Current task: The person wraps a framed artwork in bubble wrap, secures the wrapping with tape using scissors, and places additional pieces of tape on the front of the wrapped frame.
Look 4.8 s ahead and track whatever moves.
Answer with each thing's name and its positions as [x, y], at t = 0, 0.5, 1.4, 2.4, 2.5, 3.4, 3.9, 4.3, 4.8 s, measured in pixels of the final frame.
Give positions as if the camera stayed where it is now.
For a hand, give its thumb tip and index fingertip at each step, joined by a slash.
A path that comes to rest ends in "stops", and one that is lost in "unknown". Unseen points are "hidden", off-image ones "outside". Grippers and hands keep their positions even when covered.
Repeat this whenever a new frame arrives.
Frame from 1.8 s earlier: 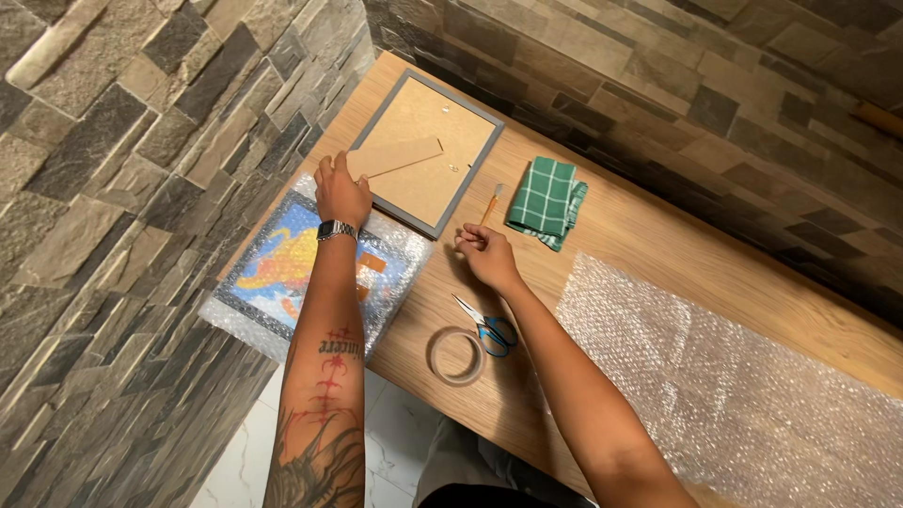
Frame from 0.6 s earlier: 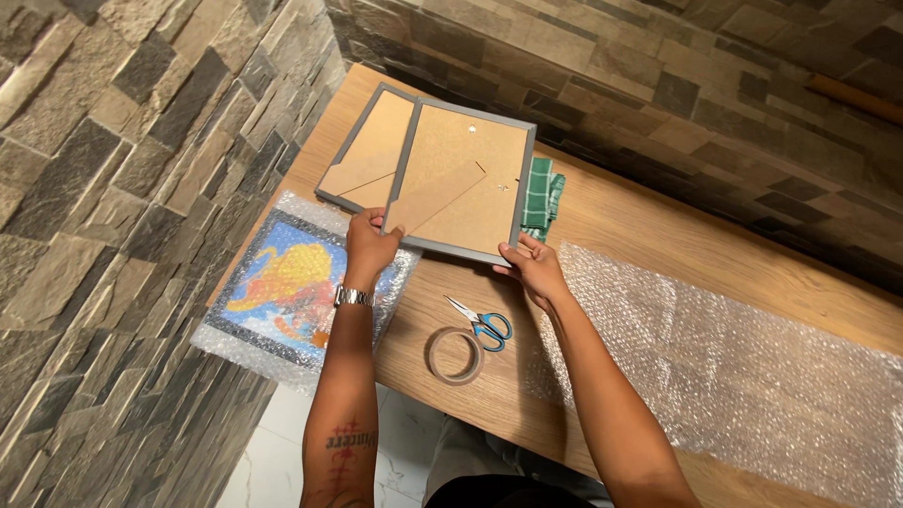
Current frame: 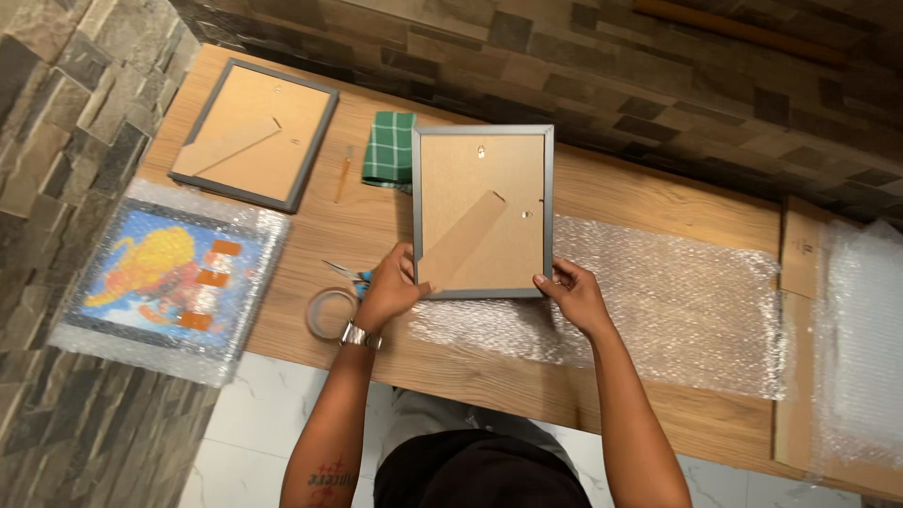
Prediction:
gray picture frame with cardboard back: [483, 212] [550, 279] [523, 284] [531, 282] stops
left hand: [433, 288]/[418, 255] [562, 356]/[535, 350] [568, 345]/[546, 349] [470, 280]/[457, 268] [465, 277]/[444, 264] [463, 282]/[454, 272] [452, 280]/[446, 270] [460, 277]/[452, 272] [456, 283]/[455, 270]
right hand: [538, 278]/[542, 256] [618, 255]/[608, 244] [574, 234]/[560, 229] [592, 273]/[590, 271] [584, 293]/[583, 287] [580, 298]/[588, 290] [580, 297]/[589, 292] [583, 301]/[591, 291] [585, 303]/[593, 294]

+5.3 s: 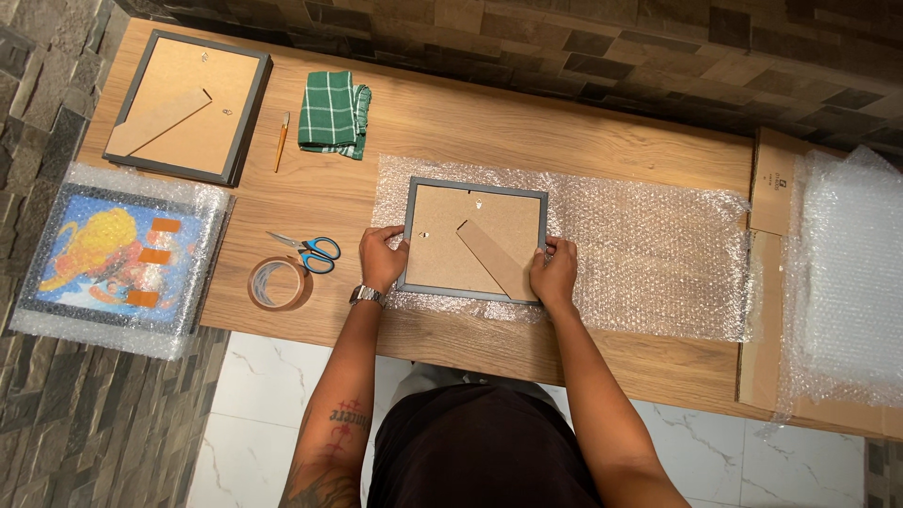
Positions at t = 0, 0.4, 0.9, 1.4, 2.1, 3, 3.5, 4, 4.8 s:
left hand: [406, 241]/[404, 227] [390, 240]/[371, 234] [405, 245]/[403, 222] [420, 253]/[418, 197] [430, 261]/[421, 194] [419, 248]/[408, 210] [415, 247]/[409, 221] [406, 240]/[401, 229] [409, 244]/[410, 232]
right hand: [540, 252]/[548, 240] [544, 260]/[551, 245] [544, 260]/[551, 245] [544, 260]/[551, 244] [547, 260]/[550, 248] [536, 262]/[538, 249] [543, 266]/[549, 247] [526, 276]/[529, 258] [707, 304]/[741, 315]

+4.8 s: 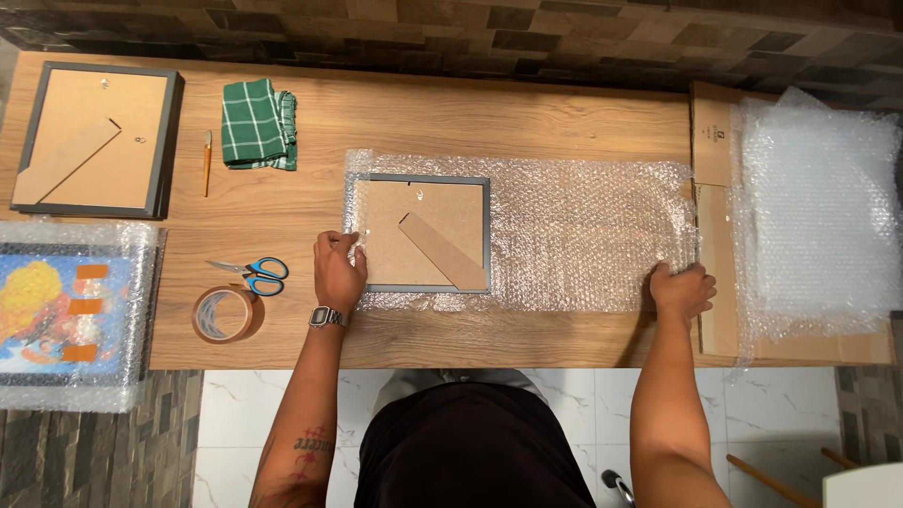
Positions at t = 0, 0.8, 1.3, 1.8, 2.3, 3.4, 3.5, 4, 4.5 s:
gray picture frame with cardboard back: [420, 233] [427, 233] [467, 228] [503, 218] [510, 218] [501, 217] stops
long bubble wrap sheet: [522, 234] [521, 235] [577, 226] [591, 205] [500, 178] [467, 213] stops
left hand: [358, 249]/[357, 237] [365, 248]/[363, 234] [409, 241]/[408, 228] [442, 232]/[442, 219] [447, 232]/[441, 223] [455, 288]/[441, 252] [455, 290]/[440, 255] [453, 304]/[446, 294] [443, 273]/[431, 255]
right hand: [662, 264]/[695, 270] [698, 258]/[716, 250] [779, 242]/[797, 241] [703, 144]/[734, 142] [407, 207]/[414, 192] [457, 234]/[453, 207] [442, 245]/[436, 215] [431, 250]/[431, 217] [439, 237]/[431, 219]

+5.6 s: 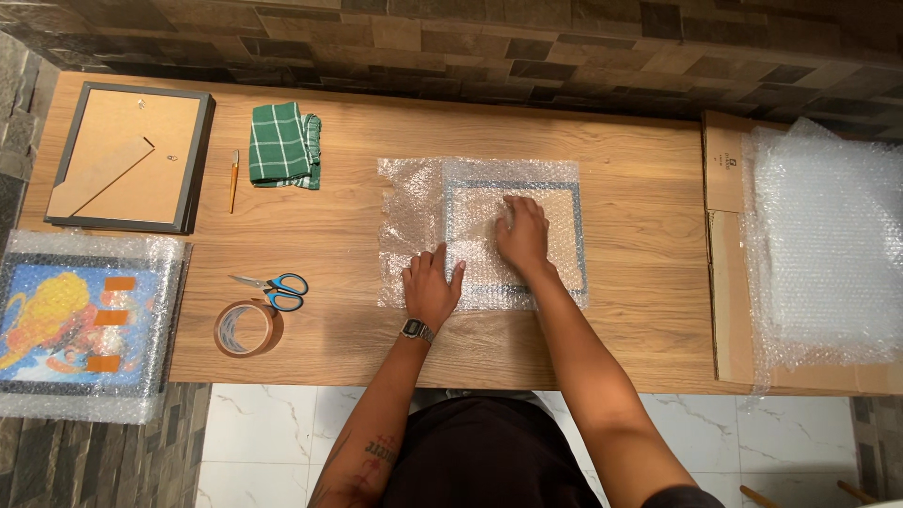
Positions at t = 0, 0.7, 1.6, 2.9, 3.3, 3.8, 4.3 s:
long bubble wrap sheet: [483, 233] [485, 234] [503, 234] [488, 236] stops
left hand: [464, 263]/[444, 245] [407, 246]/[406, 243] [436, 213]/[443, 213] [470, 330]/[465, 331] [478, 334]/[475, 329] [483, 317]/[475, 311] [482, 279]/[470, 272]
right hand: [499, 220]/[504, 200] [389, 297]/[411, 228] [423, 219]/[431, 225] [392, 245]/[396, 246] [391, 251]/[394, 256] [383, 254]/[394, 250] [409, 224]/[405, 213]

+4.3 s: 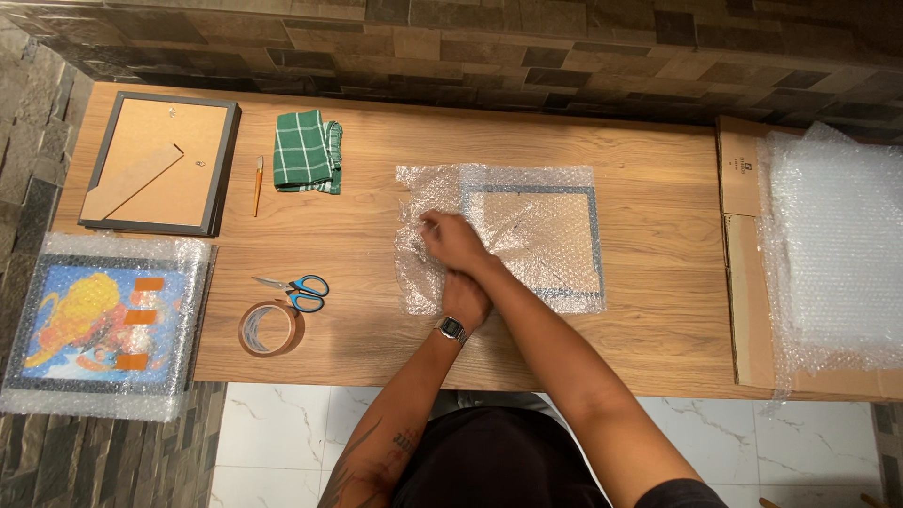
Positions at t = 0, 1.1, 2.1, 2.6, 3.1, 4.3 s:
gray picture frame with cardboard back: [532, 240] [528, 244] [526, 238] [535, 233] [512, 221] [441, 217]
long bubble wrap sheet: [501, 238] [500, 242] [511, 236] [532, 231] [509, 220] [435, 214]
left hand: [493, 285]/[481, 278] [486, 250]/[461, 232] [465, 231]/[452, 225] [482, 227]/[475, 216] [471, 204]/[463, 194] [464, 194]/[436, 179]
right hand: [422, 231]/[418, 220] [588, 263]/[592, 247] [591, 267]/[590, 247] [594, 265]/[594, 247] [562, 255]/[563, 243] [475, 165]/[452, 187]

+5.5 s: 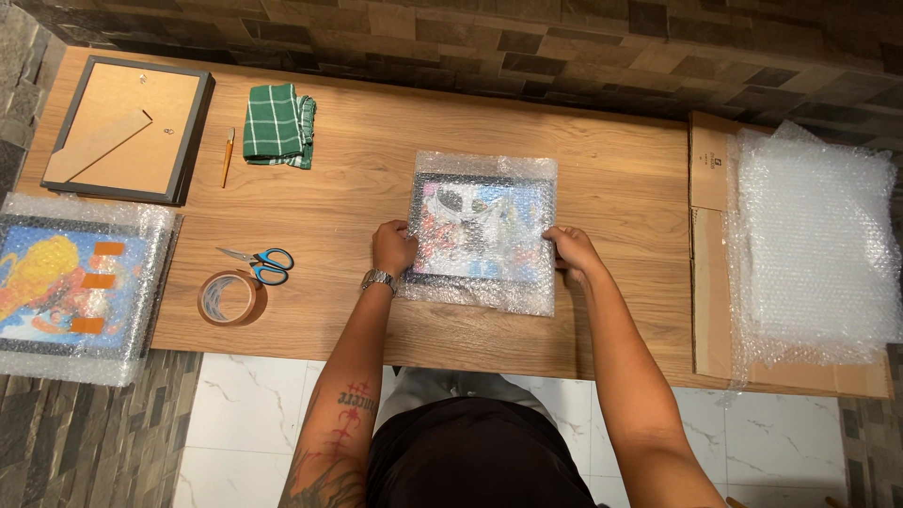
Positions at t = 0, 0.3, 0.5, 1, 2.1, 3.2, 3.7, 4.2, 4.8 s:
brown packing tape roll: [230, 298] [230, 298] [230, 298] [230, 298] [230, 298] [221, 288] [305, 249] [388, 253] [399, 251]
left hand: [416, 237]/[409, 224] [416, 239]/[410, 225] [419, 240]/[412, 225] [470, 252]/[468, 232] [448, 264]/[448, 253] [249, 301]/[181, 261] [324, 278]/[309, 209] [395, 278]/[394, 222] [409, 270]/[410, 222]
right hand: [545, 234]/[548, 236] [544, 235]/[546, 233] [543, 240]/[547, 237] [537, 245]/[550, 223] [509, 238]/[501, 230] [245, 271]/[234, 239] [309, 236]/[312, 233] [395, 232]/[403, 228] [414, 227]/[420, 226]

